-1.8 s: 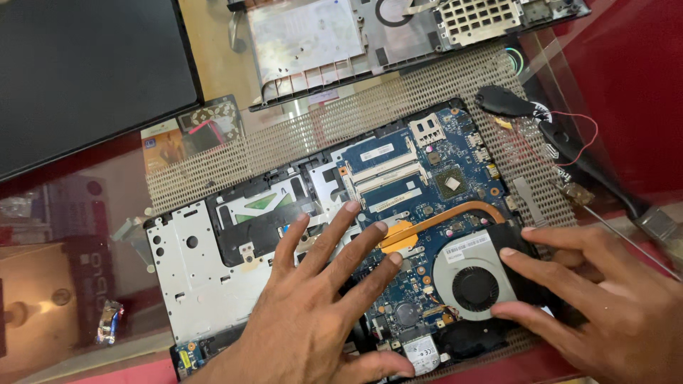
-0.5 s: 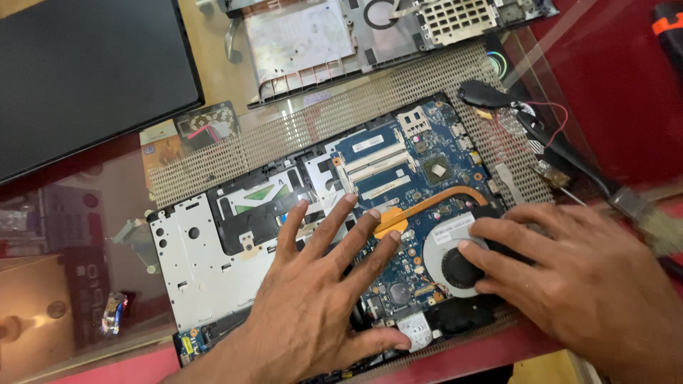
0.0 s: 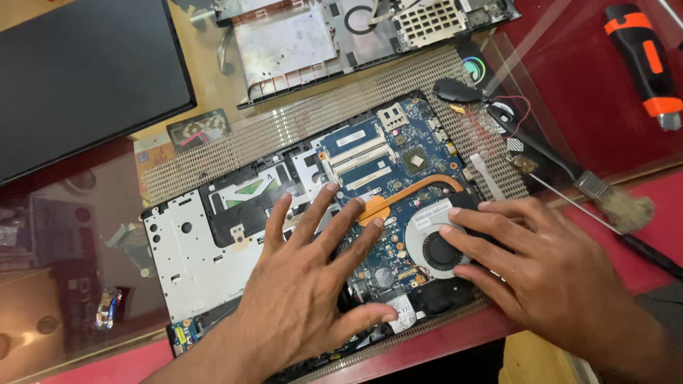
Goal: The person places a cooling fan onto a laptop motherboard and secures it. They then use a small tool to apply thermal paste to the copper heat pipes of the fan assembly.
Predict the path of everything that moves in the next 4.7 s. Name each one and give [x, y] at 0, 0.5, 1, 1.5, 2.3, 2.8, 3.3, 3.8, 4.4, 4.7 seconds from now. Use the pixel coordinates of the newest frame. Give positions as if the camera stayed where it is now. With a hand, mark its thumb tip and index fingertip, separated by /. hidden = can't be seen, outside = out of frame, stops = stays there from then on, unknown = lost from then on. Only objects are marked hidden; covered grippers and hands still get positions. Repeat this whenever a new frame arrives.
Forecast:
long black screwdriver with blue cap: [624, 237] [624, 237] [624, 237] [624, 237] [383, 55] [363, 68] [371, 65] [472, 208] [511, 155] [504, 149]
left hand: [399, 316]/[380, 226] [395, 315]/[381, 222] [406, 302]/[390, 221] [398, 297]/[381, 231] [384, 312]/[374, 228] [382, 307]/[374, 224] [374, 320]/[370, 235] [284, 222]/[278, 179] [305, 225]/[302, 213] [318, 224]/[320, 214]
right hand: [458, 273]/[442, 228] [439, 276]/[444, 230] [457, 283]/[460, 231] [632, 260]/[654, 231] [400, 60]/[401, 56] [383, 70]/[386, 66] [398, 65]/[396, 68] [512, 196]/[493, 177] [459, 163]/[445, 133] [465, 162]/[456, 137]

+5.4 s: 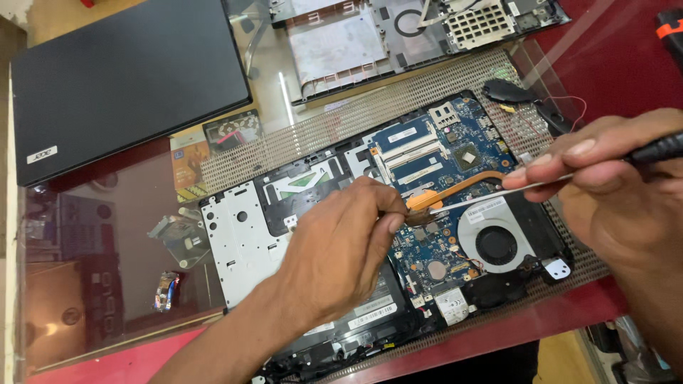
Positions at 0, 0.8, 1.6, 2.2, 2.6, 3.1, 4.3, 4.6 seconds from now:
long black screwdriver with blue cap: [630, 158] [607, 173] [600, 191] [619, 175] [629, 157] [639, 86] [585, 114] [566, 114]
left hand: [392, 216]/[395, 218] [384, 203]/[392, 210] [371, 191]/[379, 198] [366, 188]/[380, 196] [361, 182]/[387, 186] [397, 244]/[404, 219] [440, 261]/[433, 209] [439, 261]/[433, 209]
right hand: [588, 165]/[576, 152] [643, 160]/[621, 147] [626, 186]/[613, 180] [599, 180]/[587, 164] [627, 154]/[587, 138] [637, 70]/[575, 103] [561, 119]/[536, 127] [542, 117]/[517, 128]

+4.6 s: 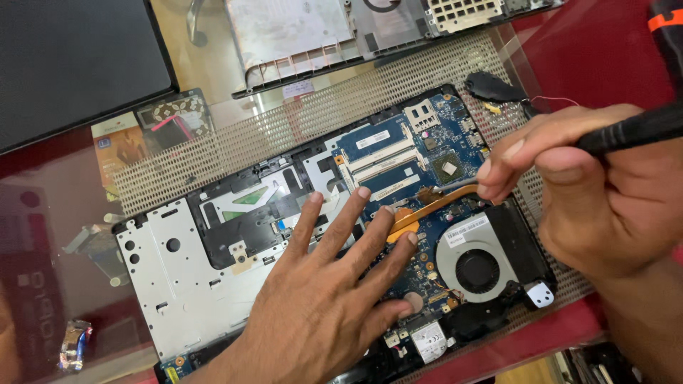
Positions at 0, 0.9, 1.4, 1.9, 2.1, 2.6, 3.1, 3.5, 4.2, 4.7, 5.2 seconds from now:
long black screwdriver with blue cap: [587, 142] [519, 144] [475, 121] [548, 110] [553, 82] [524, 93] [619, 78] outside outside outside outside
left hand: [418, 307]/[410, 240] [413, 308]/[410, 240] [426, 334]/[422, 254] unknown
right hand: [558, 146]/[519, 150] [455, 169]/[472, 158] [420, 162]/[457, 150] [437, 177]/[470, 163] [433, 183]/[486, 166] [454, 195]/[454, 183] [539, 147]/[532, 129] [597, 132]/[589, 117] [587, 138]/[579, 123] [569, 165]/[553, 144] [662, 156]/[646, 131]

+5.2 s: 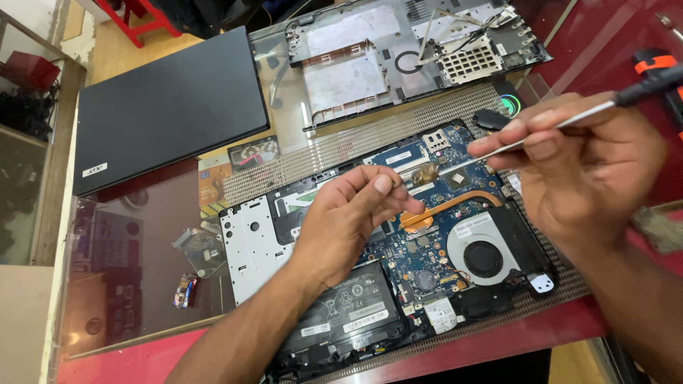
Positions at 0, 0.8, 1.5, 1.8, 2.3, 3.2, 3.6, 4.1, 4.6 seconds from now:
long black screwdriver with blue cap: [617, 101] [610, 129] [588, 144] [565, 137] [447, 175] [440, 186] [439, 186] [434, 186] [436, 175]
left hand: [389, 179]/[396, 186] [381, 176]/[393, 176] [384, 176]/[402, 183] [364, 175]/[383, 154] [406, 207]/[413, 185] [407, 203]/[407, 197] [405, 202]/[407, 198] [403, 202]/[405, 198] [401, 203]/[401, 194]
right hand: [533, 133]/[534, 124] [534, 149]/[542, 135] [538, 153]/[535, 144] [521, 150]/[522, 144] [431, 200]/[451, 180] [427, 204]/[451, 199] [426, 203]/[451, 199] [425, 198]/[446, 197] [453, 201]/[460, 205]

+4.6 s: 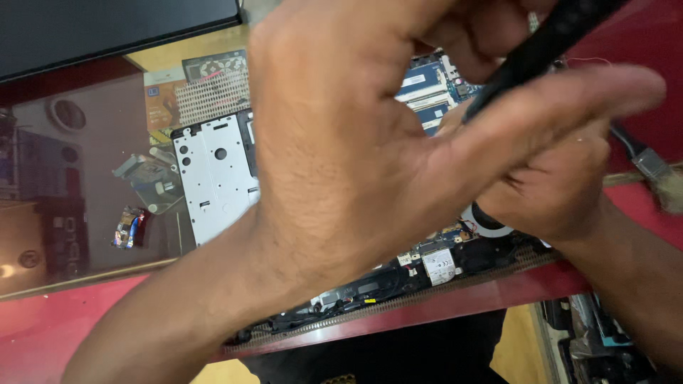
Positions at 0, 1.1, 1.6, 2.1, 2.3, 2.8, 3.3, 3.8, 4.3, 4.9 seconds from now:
long black screwdriver with blue cap: [493, 91] [515, 10] [573, 36] outside outside outside outside outside outside outside
left hand: [472, 114]/[476, 100] [493, 90]/[484, 52] [540, 60]/[533, 11] [488, 64]/[470, 10] [524, 43]/outside outside outside outside outside outside
right hand: [485, 136]/[491, 143] [445, 139]/[469, 135] [523, 120]/[525, 86] [434, 81]/[539, 99] [431, 91]/[527, 89] [539, 22]/[564, 27] [521, 21]/outside [540, 19]/[556, 11] outside [534, 24]/[569, 29]

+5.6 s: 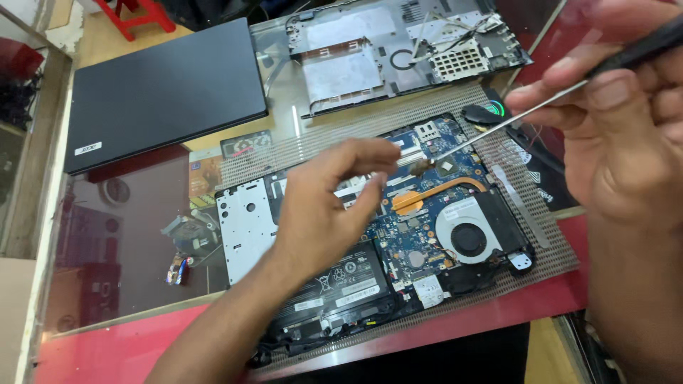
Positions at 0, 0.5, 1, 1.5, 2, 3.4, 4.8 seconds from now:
long black screwdriver with blue cap: [592, 78] [598, 96] [578, 93] [568, 104] [551, 131] [553, 164] [555, 173]
left hand: [383, 179]/[395, 154] [400, 197]/[405, 190] [410, 217]/[407, 219] [413, 214]/[408, 209] [417, 231]/[412, 225] [404, 221]/[405, 209] [386, 202]/[393, 197]
right hand: [603, 71]/[599, 13] [614, 90]/[605, 54] [593, 92]/[578, 57] [585, 103]/[571, 67] [565, 118]/[539, 89] [559, 166]/[556, 137] [586, 176]/[570, 159]

